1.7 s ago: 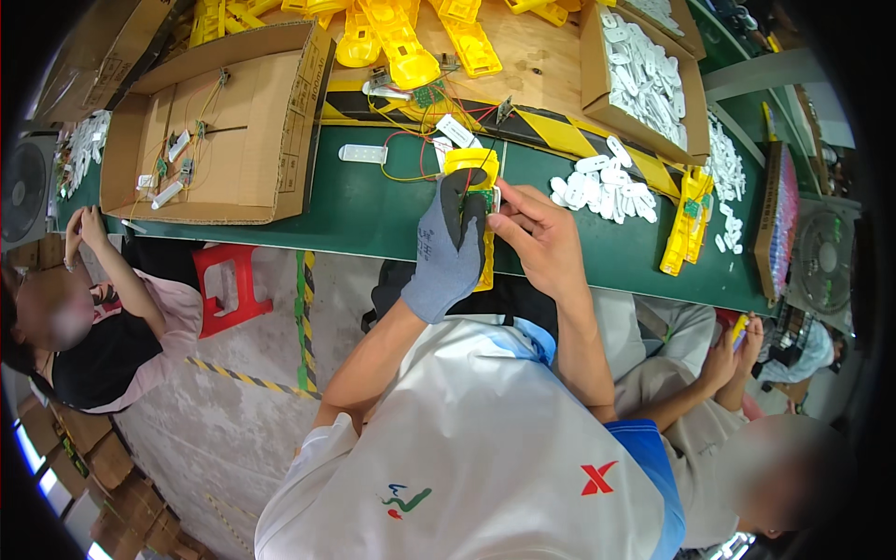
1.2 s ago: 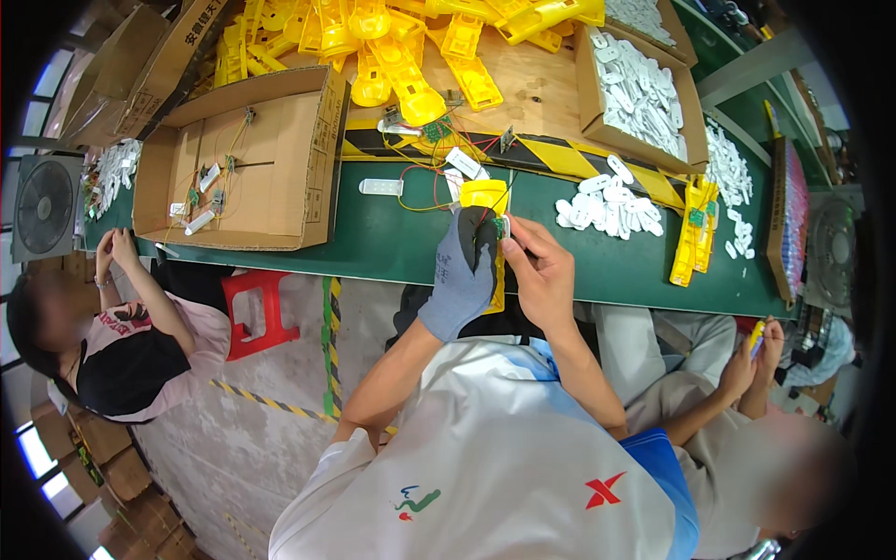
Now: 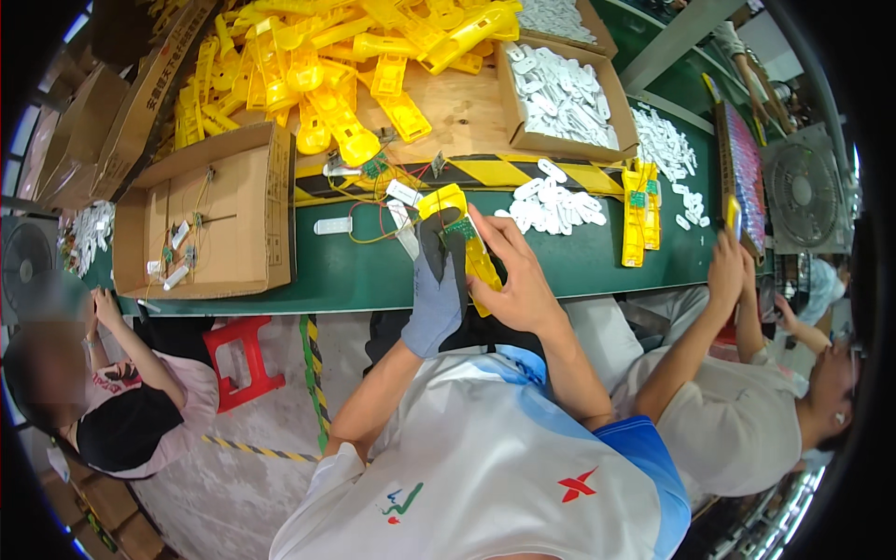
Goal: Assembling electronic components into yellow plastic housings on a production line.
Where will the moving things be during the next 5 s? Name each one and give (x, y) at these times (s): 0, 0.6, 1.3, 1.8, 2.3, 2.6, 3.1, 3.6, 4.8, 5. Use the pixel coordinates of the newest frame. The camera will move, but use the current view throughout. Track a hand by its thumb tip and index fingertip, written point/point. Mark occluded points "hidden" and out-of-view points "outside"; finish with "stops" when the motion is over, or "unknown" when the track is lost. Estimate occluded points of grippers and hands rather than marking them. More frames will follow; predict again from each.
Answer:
yellow plastic housing with circuit board: (463, 246) (450, 256) (511, 258) (517, 246) (627, 212) (673, 197) (664, 215) stops
yellow plastic housing: (347, 129) (347, 129) (347, 129) (347, 129) (347, 129) (347, 129) (305, 139) (438, 390) (314, 186) (386, 238)
green circuit board with wires and white module: (370, 210) (370, 210) (370, 210) (370, 210) (370, 210) (370, 210) (370, 210) (359, 215) (441, 239) (466, 235)
white oval plastic piece: (472, 224) (463, 238) (530, 242) (532, 240) (642, 207) hidden hidden hidden hidden hidden
left hand: (459, 241)/(451, 222) (443, 255)/(429, 217) (515, 255)/(494, 199) (510, 255)/(492, 196) (478, 260)/(458, 207) (373, 129)/(320, 112) (301, 166)/(273, 111) (442, 356)/(435, 326) (358, 191)/(333, 167) (421, 231)/(397, 198)
right hand: (475, 273)/(474, 210) (473, 281)/(470, 241) (514, 293)/(543, 254) (519, 286)/(535, 247) (612, 237)/(642, 217) (666, 212)/(687, 209) (504, 187)/(506, 162) (348, 210)/(348, 196) (443, 224)/(434, 218) (465, 222)/(458, 212)

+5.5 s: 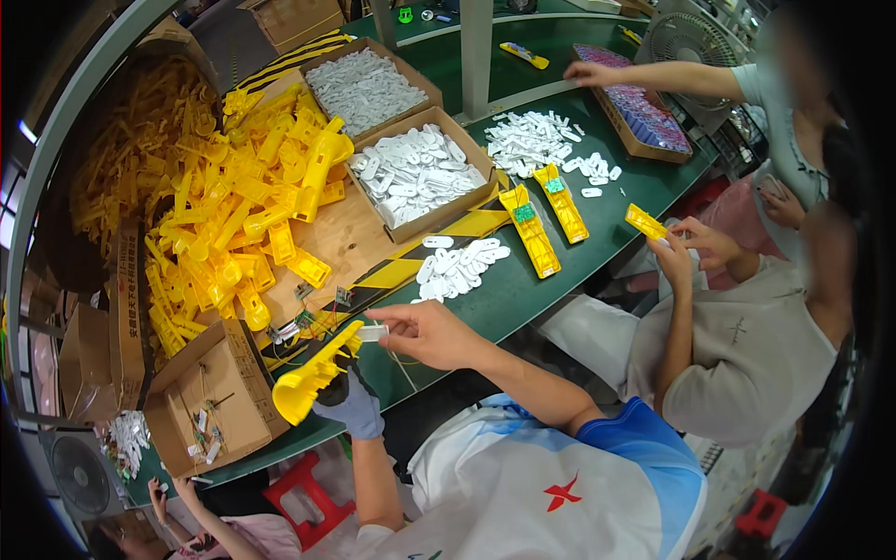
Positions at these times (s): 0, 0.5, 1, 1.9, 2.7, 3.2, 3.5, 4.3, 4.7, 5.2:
yellow plastic housing: (316, 372) (320, 364) (322, 350) (300, 314) (358, 345) (363, 344) (372, 339) (342, 391) (351, 363) (378, 356)
green circuit board with wires and white module: (386, 343) (381, 345) (370, 336) (392, 320) (393, 340) (392, 337) (400, 336) (401, 370) (391, 349) (377, 336)
left hand: (347, 364)/(311, 358) (346, 353)/(321, 344) (349, 344)/(307, 339) (325, 340)/(285, 322) (380, 354)/(344, 340) (388, 352)/(373, 338) (397, 349)/(380, 332) (382, 384)/(342, 368) (383, 368)/(347, 348) (353, 361)/(370, 346)
right hand: (384, 340)/(371, 319) (384, 351)/(366, 329) (381, 331)/(386, 334) (398, 323)/(384, 300) (389, 325)/(378, 334) (392, 309)/(370, 316) (391, 318)/(373, 322) (411, 369)/(399, 355) (401, 348)/(393, 335) (376, 333)/(375, 327)

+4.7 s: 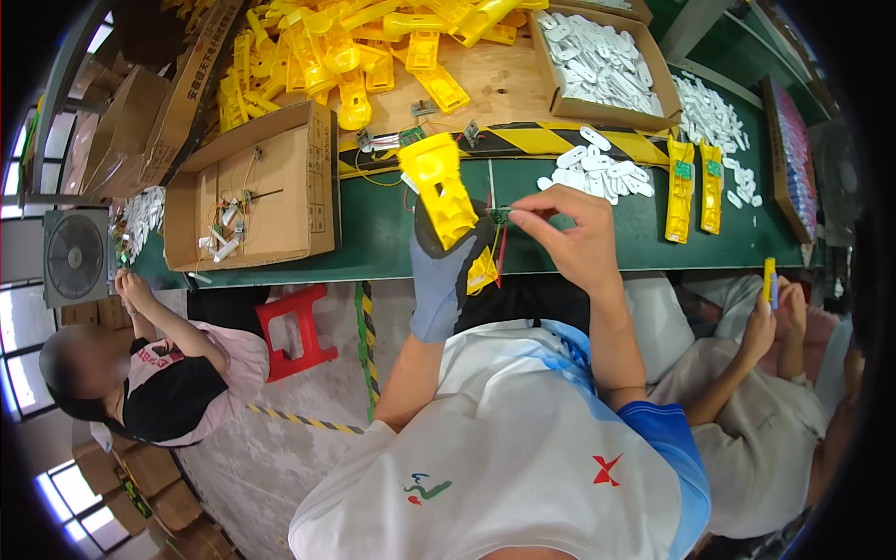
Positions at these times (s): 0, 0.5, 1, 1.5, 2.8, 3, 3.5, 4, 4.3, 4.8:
yellow plastic housing: (449, 207) (482, 215) (486, 219) (488, 218) (492, 215) (494, 217) (484, 209) (495, 210) stops
green circuit board with wires and white module: (500, 216) (488, 194) (491, 203) (489, 198) (490, 188) (491, 190) (479, 191) (492, 196) stops
white oval plastic piece: hidden hidden hidden hidden (553, 161) (519, 215) (517, 205) (514, 190) stops
left hand: (488, 230)/(454, 189) (455, 206)/(479, 200) (478, 214)/(488, 204) (475, 208)/(481, 203) (490, 191)/(483, 169) (504, 202)/(485, 168) (489, 205)/(465, 174) (493, 202)/(486, 183) (493, 202)/(486, 187) (498, 205)/(493, 191)
right hand: (522, 219)/(522, 201) (502, 188)/(502, 182) (503, 197)/(507, 196) (501, 201)/(497, 182) (561, 174)/(564, 166) (528, 221)/(523, 212) (516, 206)/(511, 194) (514, 204)/(511, 175) (508, 214)/(503, 181) (511, 211)/(506, 185)

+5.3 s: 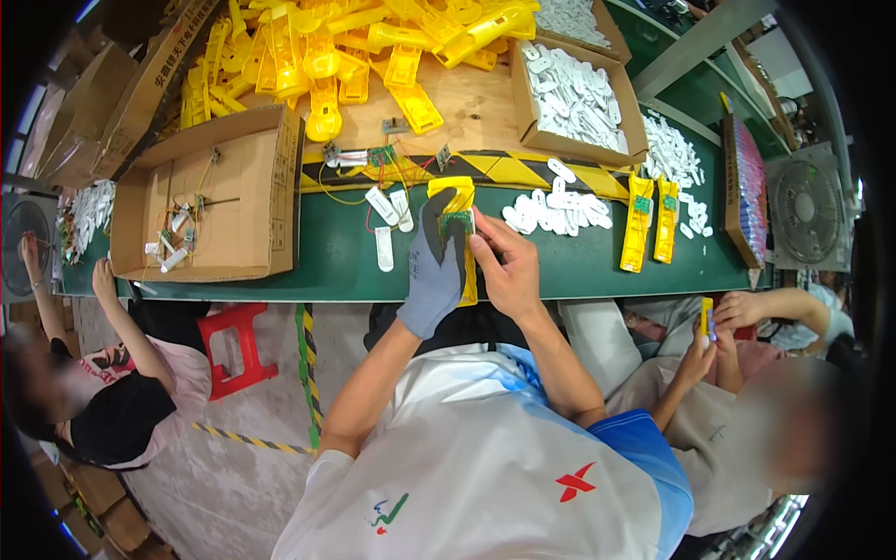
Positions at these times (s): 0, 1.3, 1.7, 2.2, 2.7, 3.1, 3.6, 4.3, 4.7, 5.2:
yellow plastic housing: (458, 238) (451, 225) (449, 228) (422, 250) (397, 276) (409, 270) (495, 215) (681, 229) stops
green circuit board with wires and white module: (456, 224) (442, 211) (448, 212) (420, 231) (392, 257) (409, 250) (493, 200) (684, 214) stops
white oval plastic piece: (473, 221) (461, 211) (468, 212) (440, 232) (410, 258) hidden hidden hidden hidden hidden
small white plastic piece: hidden hidden hidden hidden (598, 134) (589, 111) (514, 200) hidden hidden hidden
tangle of wired circuit boards and white modules: (382, 188) (382, 188) (382, 188) (382, 188) (382, 188) (382, 188) (382, 188) (382, 188) (369, 191) (369, 156)
left hand: (461, 227)/(453, 203) (456, 209)/(443, 191) (438, 214)/(432, 185) (394, 233)/(408, 206) (375, 256)/(385, 230) (400, 246)/(397, 215) (494, 214)/(468, 175) (403, 260)/(365, 224) (346, 243)/(337, 225) (329, 104)/(341, 64)
right hand: (474, 240)/(473, 212) (472, 237)/(460, 197) (477, 243)/(466, 232) (498, 243)/(479, 244) (590, 130)/(589, 119) (587, 119)/(587, 104) (497, 270)/(523, 204) (692, 246)/(698, 243) (442, 244)/(439, 221) (445, 186)/(445, 161)

